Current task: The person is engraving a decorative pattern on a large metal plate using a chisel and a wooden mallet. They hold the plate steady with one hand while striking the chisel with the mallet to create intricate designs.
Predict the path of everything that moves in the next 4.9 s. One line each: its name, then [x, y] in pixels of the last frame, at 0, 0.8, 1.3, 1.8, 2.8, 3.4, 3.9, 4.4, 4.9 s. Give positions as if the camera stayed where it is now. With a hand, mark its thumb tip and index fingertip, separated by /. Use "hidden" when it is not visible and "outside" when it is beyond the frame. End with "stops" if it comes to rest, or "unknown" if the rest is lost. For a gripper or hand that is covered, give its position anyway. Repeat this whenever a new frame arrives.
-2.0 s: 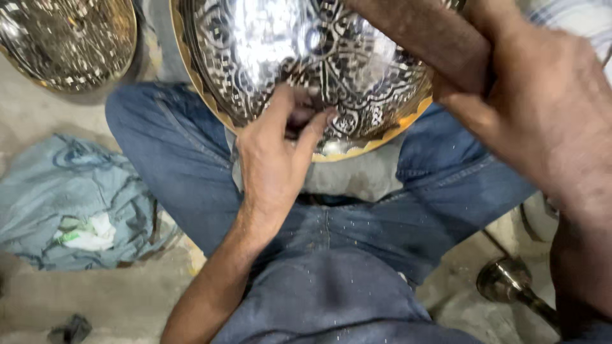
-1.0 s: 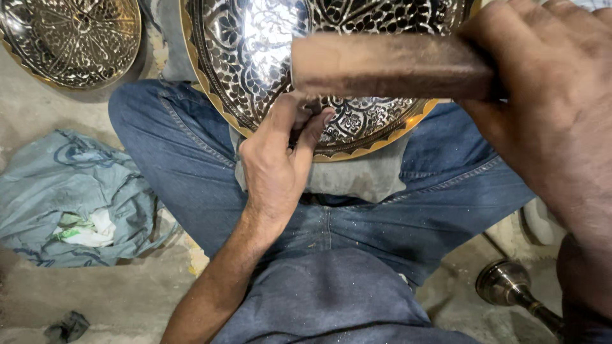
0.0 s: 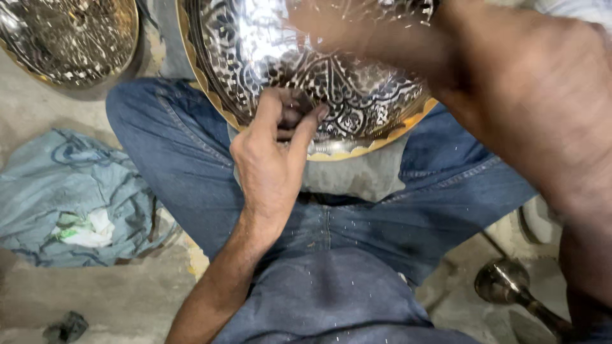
large engraved metal plate with gold rim: [318, 32] [325, 41] [302, 39] [305, 39] [310, 39] stops
wooden stick mallet: [382, 38] [440, 75] [452, 43] [441, 50] [437, 55] [425, 58] [399, 78] [386, 49] [439, 44]
small metal chisel: [301, 105] [253, 102] [381, 92] [336, 90] [326, 96] [322, 102] [312, 125] [313, 105] [281, 100]
left hand: [319, 112]/[297, 104] [283, 102]/[263, 89] [386, 118]/[386, 80] [348, 105]/[348, 77] [342, 110]/[330, 85] [334, 114]/[320, 90] [331, 121]/[315, 105] [326, 114]/[311, 103] [312, 93]/[292, 81]
right hand: [428, 80]/[446, 31] [405, 122]/[450, 90] [412, 88]/[437, 63] [410, 103]/[440, 72] [407, 110]/[437, 80] [443, 105]/[468, 56] [471, 78]/[484, 48] [444, 73]/[460, 26] [473, 82]/[496, 41]

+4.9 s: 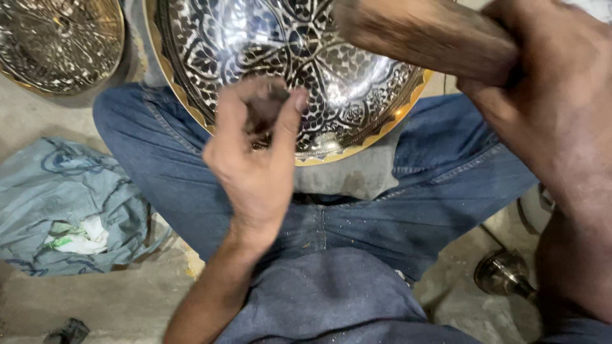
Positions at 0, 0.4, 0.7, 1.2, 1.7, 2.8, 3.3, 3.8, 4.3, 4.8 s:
wooden stick mallet: [430, 38] [450, 108] [435, 117] [513, 93] [493, 94] [492, 103] [465, 127] [429, 120] [479, 100] [445, 119]
small metal chisel: [273, 100] [369, 103] stops
left hand: [304, 93]/[283, 82] [372, 126]/[379, 92] [368, 128]/[377, 92] [369, 128]/[374, 92] [367, 129]/[369, 91] [363, 128]/[368, 90] [364, 127]/[370, 92] [366, 127]/[372, 91] [363, 128]/[373, 93] [368, 127]/[373, 92]
right hand: [465, 75]/[487, 33] [458, 140]/[474, 124] [447, 145]/[466, 121] [466, 123]/[502, 104] [454, 132]/[484, 120] [453, 137]/[482, 121] [441, 153]/[474, 132] [440, 153]/[464, 130] [443, 149]/[475, 131] [449, 151]/[473, 139]

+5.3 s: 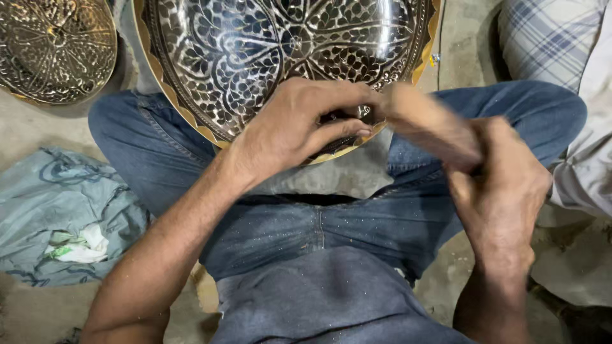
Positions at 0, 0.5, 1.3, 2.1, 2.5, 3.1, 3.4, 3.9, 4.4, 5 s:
wooden stick mallet: [432, 127] [469, 143] [444, 132] [495, 79] [408, 109] [460, 98] [407, 111] [465, 103] [470, 89] [466, 87]
small metal chisel: [368, 114] [381, 119] [357, 106] [352, 100] [348, 103] [351, 102] [346, 104] [353, 103] stops
left hand: [369, 135]/[382, 101] [370, 139]/[385, 109] [356, 130]/[358, 99] [352, 126]/[354, 96] [353, 123]/[355, 91] [351, 125]/[353, 95] [353, 125]/[356, 94] stops
right hand: [452, 152]/[472, 131] [453, 160]/[478, 155] [436, 160]/[460, 151] [451, 115]/[485, 99] [436, 141]/[457, 110] [430, 140]/[457, 111] [428, 145]/[444, 118] [433, 129]/[463, 107] [424, 137]/[450, 118] [426, 143]/[452, 109]

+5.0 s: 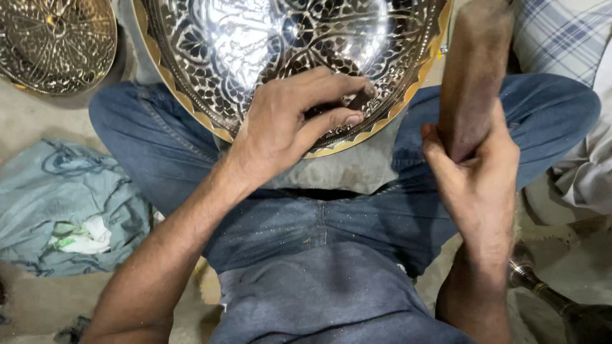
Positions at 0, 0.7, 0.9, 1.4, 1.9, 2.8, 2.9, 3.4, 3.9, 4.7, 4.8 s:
wooden stick mallet: [473, 81] [480, 92] [507, 82] [411, 110] [409, 103] [463, 95] [402, 106] [408, 109] [451, 109] [426, 114] [430, 111]
right hand: [431, 138]/[459, 103] [449, 130]/[482, 120] [445, 127]/[480, 107] [433, 150]/[451, 130] [416, 144]/[432, 115] [429, 122]/[456, 122] [420, 149]/[438, 126] [421, 139]/[444, 125] [426, 133]/[455, 127] [419, 146]/[446, 124] [423, 142]/[448, 127]

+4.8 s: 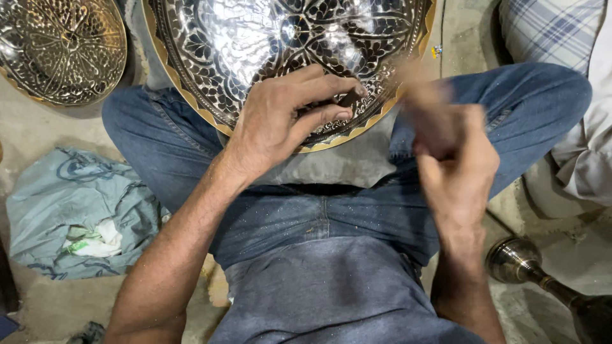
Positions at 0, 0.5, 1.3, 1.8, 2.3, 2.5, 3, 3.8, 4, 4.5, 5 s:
wooden stick mallet: [428, 110] [477, 88] [429, 98] [406, 125] [426, 141] [414, 139] [443, 137] [425, 119] [414, 117] [444, 51] [518, 63]
small metal chisel: [351, 97] [351, 98] [349, 99] [356, 109] [369, 118] [365, 118] [367, 117] [338, 99] [335, 95] [314, 87] [300, 83]
left hand: [347, 117]/[351, 89] [347, 117]/[353, 86] [351, 117]/[357, 90] [361, 130]/[375, 103] [361, 135]/[374, 105] [361, 133]/[375, 103] [360, 131]/[373, 103] [342, 121]/[339, 90] [341, 117]/[339, 86] [325, 99]/[317, 72] [311, 95]/[308, 72]
right hand: [423, 141]/[447, 124] [425, 126]/[460, 99] [421, 135]/[446, 130] [426, 147]/[450, 125] [428, 162]/[448, 152] [424, 167]/[442, 146] [432, 155]/[454, 148] [419, 150]/[442, 133] [420, 149]/[439, 126] [396, 101]/[433, 70] [418, 103]/[460, 72]

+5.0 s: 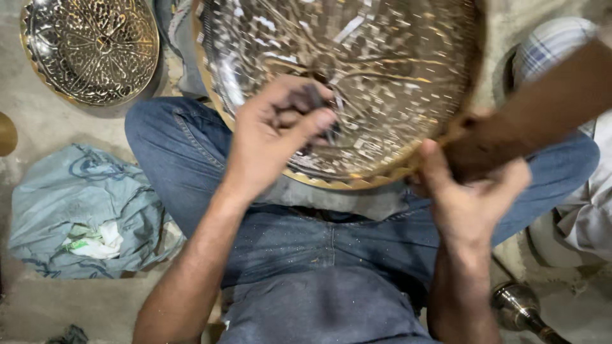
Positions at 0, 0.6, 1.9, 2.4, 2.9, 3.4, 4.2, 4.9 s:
wooden stick mallet: [531, 113] [517, 64] [485, 115] [419, 130] [466, 123] [429, 117] [449, 128] [471, 134]
small metal chisel: [318, 107] [330, 103] [369, 120] [361, 123] [367, 121] [368, 123] [370, 123] [375, 121]
left hand: [327, 120]/[327, 98] [341, 121]/[339, 99] [369, 142]/[373, 112] [366, 142]/[374, 109] [363, 140]/[369, 112] [363, 142]/[367, 124] [364, 143]/[369, 119] [370, 140]/[377, 114]
right hand: [430, 139]/[474, 114] [432, 105]/[455, 87] [452, 150]/[485, 124] [449, 164]/[465, 139] [453, 150]/[472, 127] [447, 166]/[470, 139] [446, 166]/[470, 135] [448, 166]/[480, 138]

